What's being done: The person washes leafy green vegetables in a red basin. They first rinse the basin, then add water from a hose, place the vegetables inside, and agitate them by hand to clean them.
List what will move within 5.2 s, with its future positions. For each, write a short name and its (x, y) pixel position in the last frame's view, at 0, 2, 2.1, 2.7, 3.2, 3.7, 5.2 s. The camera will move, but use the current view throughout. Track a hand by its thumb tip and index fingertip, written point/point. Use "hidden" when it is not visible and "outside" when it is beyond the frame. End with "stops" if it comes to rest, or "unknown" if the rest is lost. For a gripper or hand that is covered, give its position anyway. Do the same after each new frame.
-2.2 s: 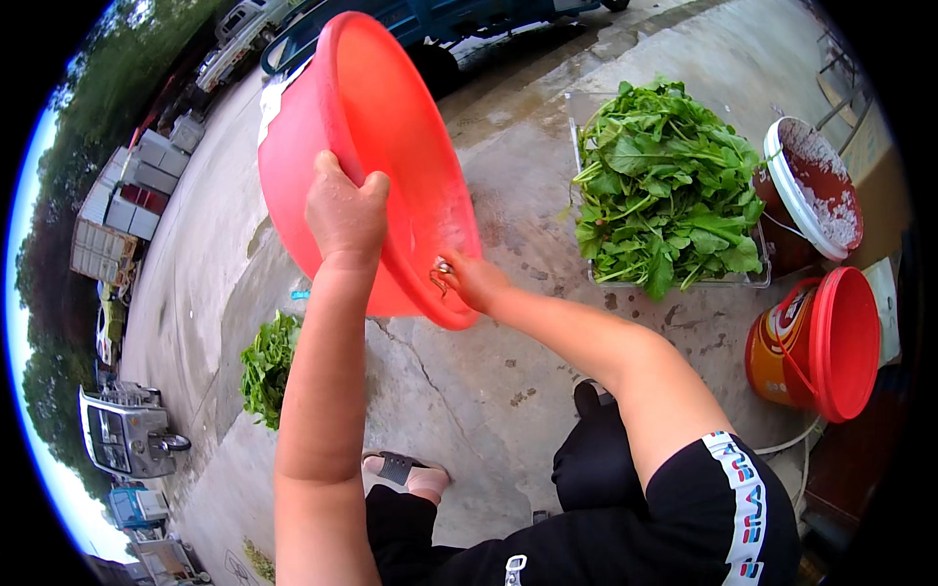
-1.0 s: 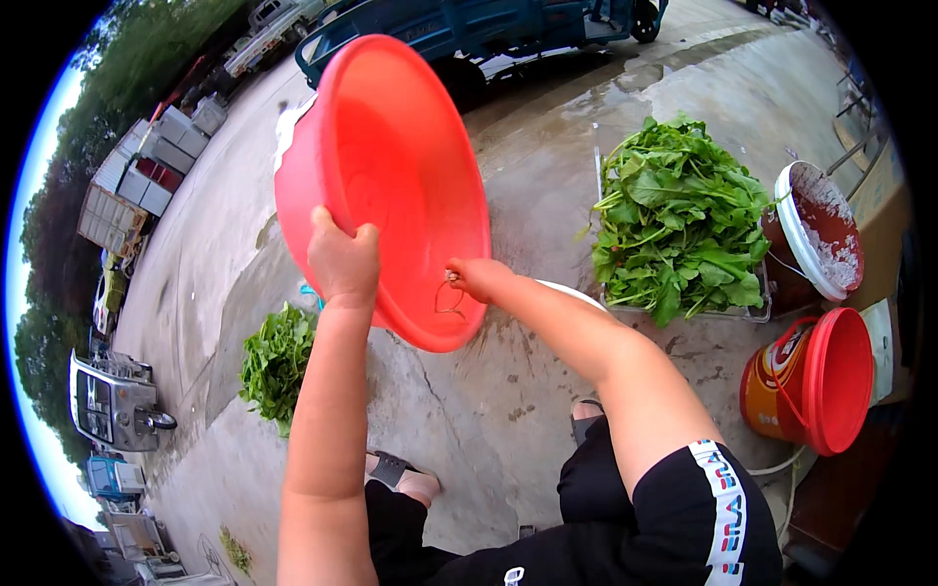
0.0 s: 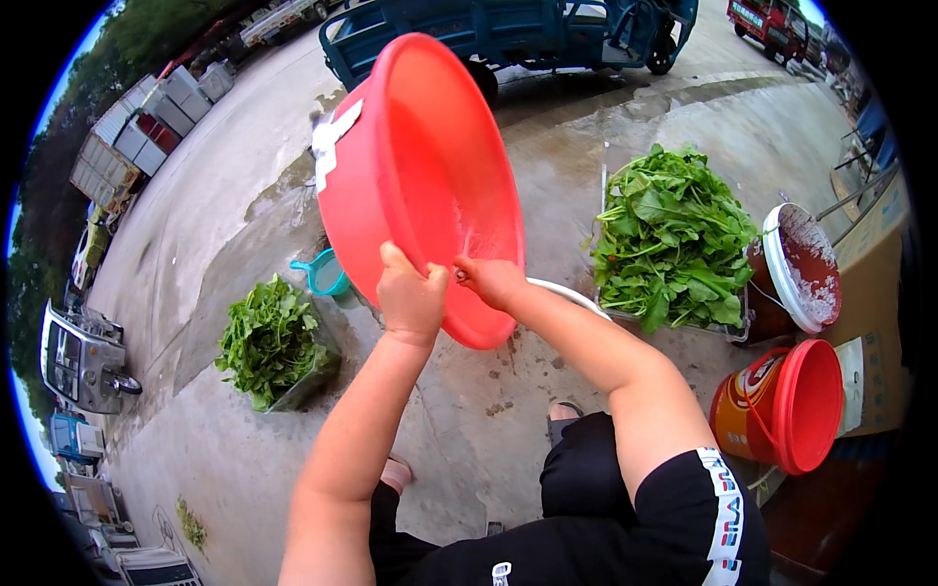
large red plastic basin: (425, 188) (410, 286) (416, 285) (445, 292) (440, 296) (447, 290) (454, 288)
white water hose: (463, 275) (485, 319) (489, 322) (473, 305) (466, 312) (457, 335) (474, 338)
left hand: (431, 265)/(405, 255) (461, 365)/(440, 378) (465, 369)/(445, 381) (519, 387)/(526, 389) (519, 377)/(518, 374) (506, 372)/(507, 370) (422, 377)/(418, 364)
right hand: (463, 279)/(462, 267) (495, 324)/(495, 310) (497, 326)/(497, 312) (485, 312)/(479, 290) (510, 311)/(492, 271) (529, 357)/(514, 318) (676, 411)/(670, 403)

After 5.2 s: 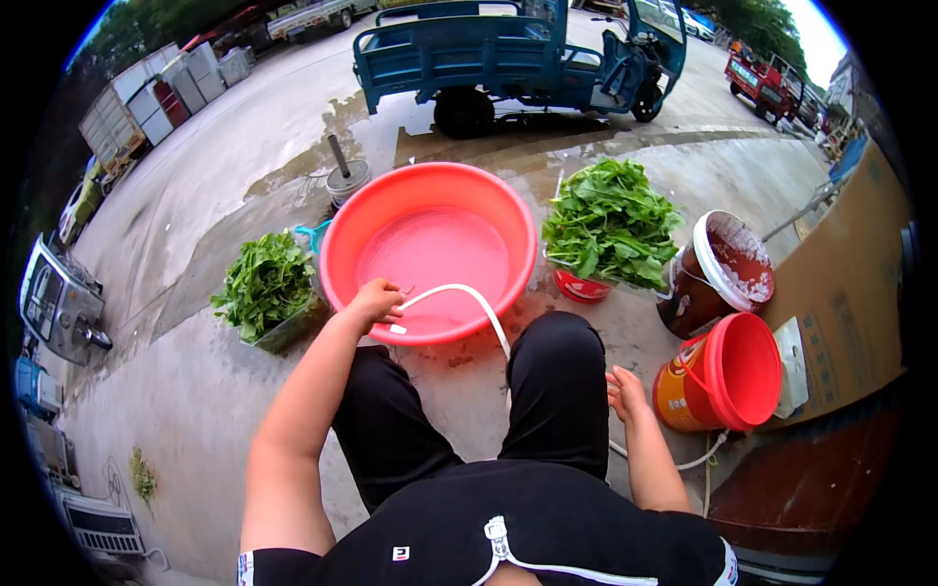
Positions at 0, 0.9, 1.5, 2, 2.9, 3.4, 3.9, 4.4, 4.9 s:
clear plastic bin: (607, 237) (607, 237) (607, 233) (598, 232) (602, 240) (602, 234) (585, 232) (571, 213) (571, 213)
bunch of leafy greens: (610, 205) (610, 205) (610, 205) (610, 205) (610, 205) (610, 205) (610, 205) (584, 204) (597, 200)
left hand: (404, 297)/(401, 293) (556, 259)/(537, 249) (556, 265)/(548, 252) (562, 268)/(546, 271) (545, 272)/(541, 260) (543, 269)/(539, 259) (541, 268)/(528, 264) (527, 259)/(505, 241) (592, 242)/(571, 227)
right hand: (615, 368)/(610, 366) (662, 298)/(651, 296) (665, 298)/(690, 293) (665, 209)/(689, 183) (658, 296)/(665, 274) (677, 278)/(685, 258) (597, 241)/(588, 182) (608, 220)/(607, 187) (630, 207)/(634, 190)

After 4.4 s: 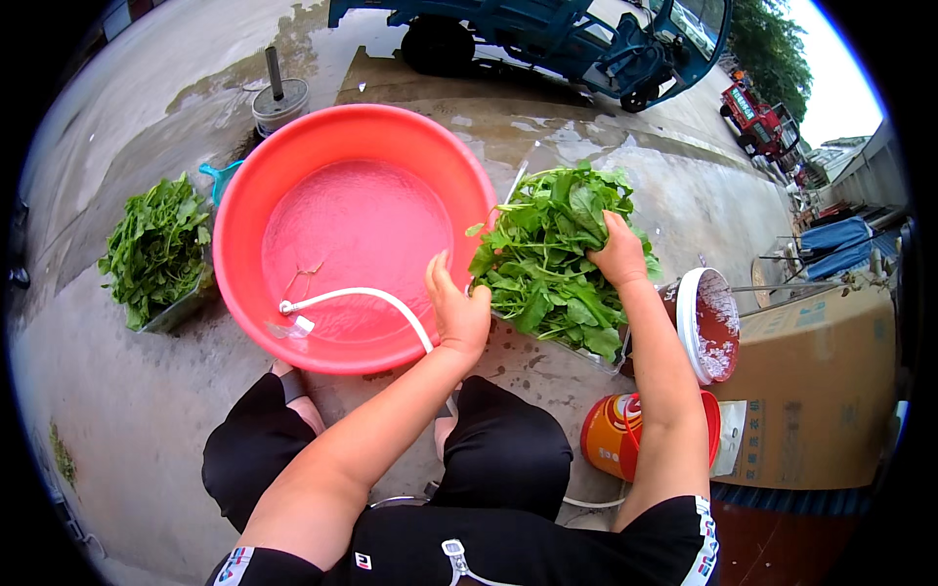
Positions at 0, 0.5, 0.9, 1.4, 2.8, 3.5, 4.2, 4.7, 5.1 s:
clear plastic bin: (560, 271) (560, 271) (560, 271) (560, 271) (560, 271) (560, 271) (560, 271) (560, 271) (548, 253)
bunch of leafy greens: (566, 223) (583, 222) (618, 226) (591, 144) (378, 218) stops
bunch of leafy greens: hidden hidden hidden hidden (561, 253) (545, 238) (529, 247) (538, 245) (562, 241)
left hand: (477, 286)/(452, 254) (569, 292)/(543, 253) (623, 277)/(618, 235) (589, 212)/(571, 154) (486, 278)/(474, 251) (509, 346)/(515, 303) (503, 334)/(502, 288) (502, 325)/(503, 283) (481, 304)/(452, 254)
right hand: (591, 252)/(603, 211) (622, 246)/(634, 225) (645, 267)/(658, 247) (638, 195)/(653, 155) (541, 330)/(551, 256) (577, 264)/(586, 224) (557, 279)/(566, 227) (567, 277)/(582, 240) (599, 265)/(612, 239)

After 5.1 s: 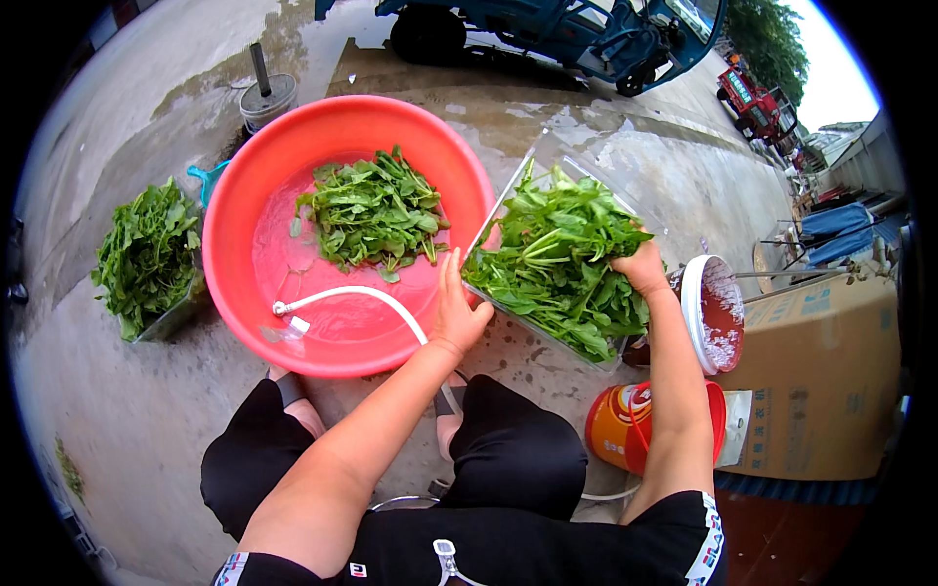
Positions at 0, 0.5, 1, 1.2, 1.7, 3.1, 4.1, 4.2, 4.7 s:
clear plastic bin: (558, 246) (554, 249) (559, 250) (553, 247) (528, 266) (550, 249) (542, 249) (545, 247) (551, 252)
bunch of leafy greens: (569, 231) (621, 219) (702, 160) (706, 117) (390, 73) (353, 229) stops
bunch of leafy greens: hidden hidden (551, 267) (551, 267) (551, 267) (536, 264) (559, 241) (575, 238) (660, 169)
right hand: (608, 256)/(619, 228) (678, 239)/(679, 219) (758, 169)/(755, 148) (781, 116)/(776, 90) (421, 56)/(427, 26) (551, 325)/(552, 247) (596, 242)/(602, 222) (617, 239)/(621, 217) (719, 179)/(716, 150)

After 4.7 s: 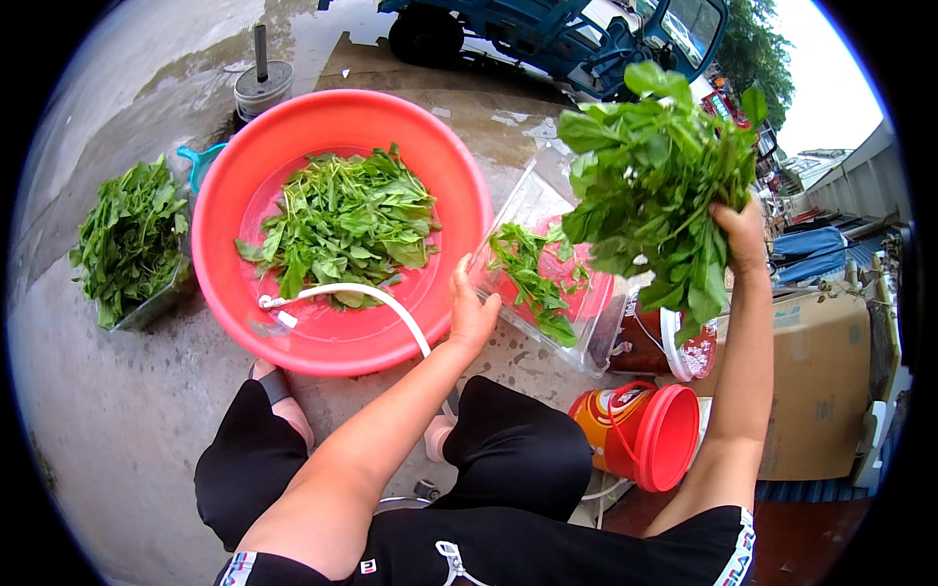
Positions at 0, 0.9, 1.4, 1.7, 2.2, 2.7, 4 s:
bunch of leafy greens: (660, 190) (345, 219) stops
small bunch of leafy greens: (533, 275) (533, 275) (523, 252) (544, 247) (519, 233) (565, 219) hidden
right hand: (714, 204)/(712, 178) (447, 208)/(446, 183) (510, 298)/(528, 266) (560, 262)/(567, 254) (506, 232)/(545, 234) (562, 211)/(573, 200) (584, 298)/(586, 295)

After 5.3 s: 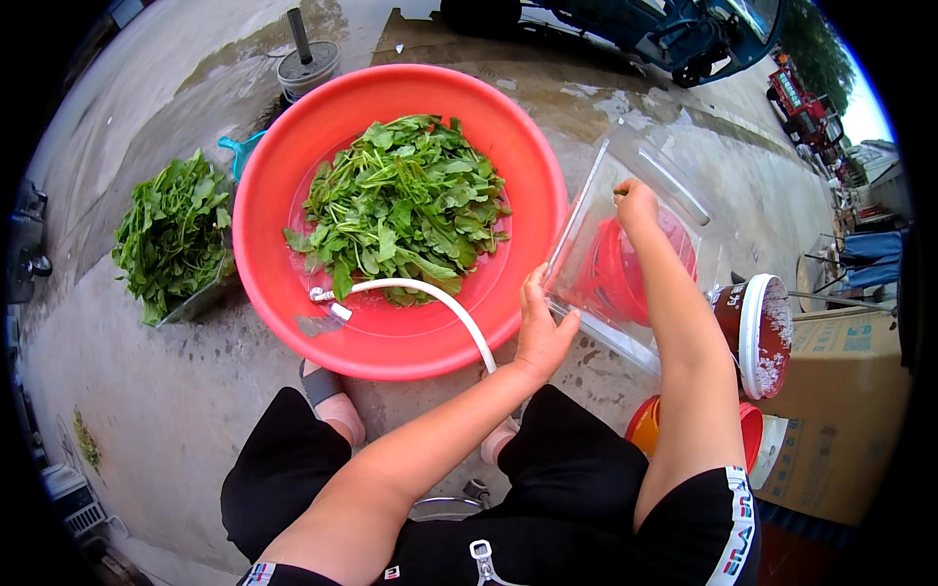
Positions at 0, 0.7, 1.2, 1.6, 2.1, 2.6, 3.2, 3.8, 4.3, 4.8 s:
white water hose: (399, 283) (399, 283) (399, 283) (399, 283) (399, 283) (399, 283) (399, 283) (399, 283) (401, 286) (420, 273)
clear plastic bin: (635, 249) (648, 247) (635, 247) (649, 242) (691, 189) (688, 134) (643, 91) (492, 108) (407, 134) (394, 155)
left hand: (574, 312)/(541, 265) (563, 295)/(534, 256) (551, 285)/(536, 247) (551, 251)/(543, 214) (621, 184)/(565, 185) (619, 213)/(625, 219) (625, 215)/(640, 212) (433, 155)/(433, 159) (365, 193)/(364, 194) (357, 208)/(341, 201)
right hand: (619, 195)/(619, 186) (586, 249)/(586, 208) (668, 355)/(659, 341) (698, 350)/(689, 324) (734, 261)/(735, 250) (683, 218)/(738, 196) (643, 233)/(708, 159) (554, 200)/(571, 162) (440, 321)/(453, 286) (561, 287)/(549, 280)

